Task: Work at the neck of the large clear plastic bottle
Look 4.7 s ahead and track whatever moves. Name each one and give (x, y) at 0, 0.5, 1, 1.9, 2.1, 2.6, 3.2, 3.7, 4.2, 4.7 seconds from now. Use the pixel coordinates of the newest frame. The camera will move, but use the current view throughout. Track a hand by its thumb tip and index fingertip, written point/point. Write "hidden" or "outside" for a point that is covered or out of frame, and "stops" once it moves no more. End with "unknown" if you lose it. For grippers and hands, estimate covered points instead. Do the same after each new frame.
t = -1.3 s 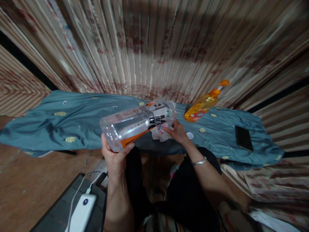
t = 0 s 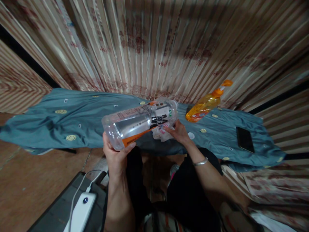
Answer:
large clear plastic bottle with silver and orange label: (139, 123) (139, 123) (139, 124) (141, 123) (141, 124) (142, 122) (144, 123) (145, 123) (144, 125) (144, 127)
left hand: (136, 142)/(118, 127) (135, 142)/(117, 127) (136, 143)/(118, 127) (136, 143)/(116, 127) (137, 142)/(116, 127) (137, 142)/(116, 127) (139, 143)/(117, 127) (140, 145)/(118, 127) (141, 147)/(120, 132) (141, 150)/(119, 134)

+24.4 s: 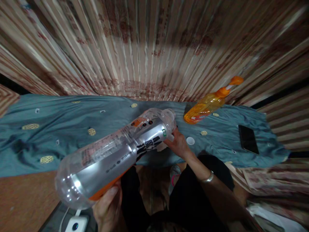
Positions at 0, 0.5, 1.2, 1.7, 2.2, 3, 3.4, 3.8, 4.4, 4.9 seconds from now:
large clear plastic bottle with silver and orange label: (118, 153) (126, 147) (132, 142) (135, 145) stops
left hand: (108, 175)/(99, 162) (121, 175)/(105, 158) (125, 171)/(101, 150) (133, 176)/(110, 153) (131, 174)/(112, 153) (130, 171)/(112, 151) (129, 172)/(113, 151) (129, 173)/(113, 152) stops
right hand: (161, 136)/(165, 128) (160, 136)/(165, 123) (159, 134)/(164, 128) (161, 135)/(164, 128) (164, 139)/(167, 122) (171, 130)/(169, 128) (171, 132)/(169, 127) (176, 130)/(175, 124) stops

